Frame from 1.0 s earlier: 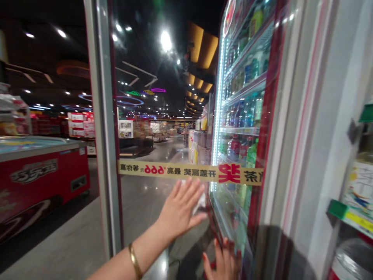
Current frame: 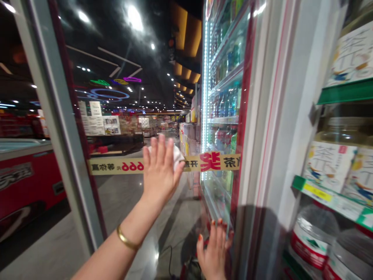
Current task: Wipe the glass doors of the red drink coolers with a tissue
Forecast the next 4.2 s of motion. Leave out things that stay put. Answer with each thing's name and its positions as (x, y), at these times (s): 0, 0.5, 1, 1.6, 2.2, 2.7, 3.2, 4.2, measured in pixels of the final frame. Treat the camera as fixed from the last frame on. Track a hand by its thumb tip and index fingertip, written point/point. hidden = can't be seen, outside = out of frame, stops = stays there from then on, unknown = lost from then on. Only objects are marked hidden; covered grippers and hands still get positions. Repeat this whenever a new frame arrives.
white tissue: (172, 158) (146, 170) (142, 193) (177, 210) (175, 199) (187, 164) (194, 125) (201, 179)
left hand: (180, 165)/(171, 143) (156, 177)/(141, 159) (146, 199)/(142, 182) (165, 225)/(156, 204) (132, 206)/(120, 187) (132, 202)/(121, 184) (132, 205)/(121, 185) (139, 195)/(134, 178)
right hand: (201, 234)/(213, 222) (205, 235)/(212, 223) (204, 236)/(213, 224) (156, 253)/(160, 231) (164, 215)/(161, 192) (170, 180)/(167, 156) (173, 150)/(177, 121) (187, 195)/(181, 176)

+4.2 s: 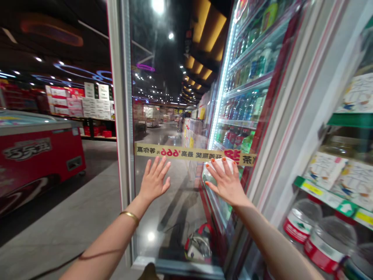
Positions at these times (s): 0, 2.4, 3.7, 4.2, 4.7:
white tissue: (221, 169) (239, 192) (192, 221) (178, 213) (165, 205)
left hand: (169, 175)/(170, 161) (168, 173)/(168, 163) (164, 196)/(162, 188) (162, 209)/(161, 200) (160, 211)/(150, 204)
right hand: (208, 180)/(205, 165) (226, 198)/(224, 187) (186, 228)/(184, 219) (172, 225)/(172, 212) (160, 215)/(156, 208)

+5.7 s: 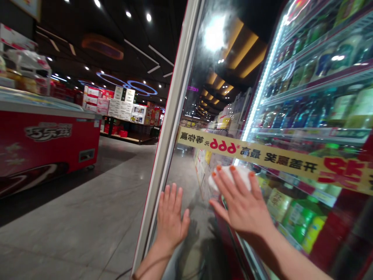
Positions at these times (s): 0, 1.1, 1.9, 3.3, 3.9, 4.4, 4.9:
white tissue: (230, 179) (341, 259) hidden (305, 257) (328, 219) (334, 216) (271, 199)
left hand: (184, 207)/(181, 190) (187, 208)/(190, 193) stops
right hand: (210, 198)/(211, 176) (284, 256)/(310, 241) unknown

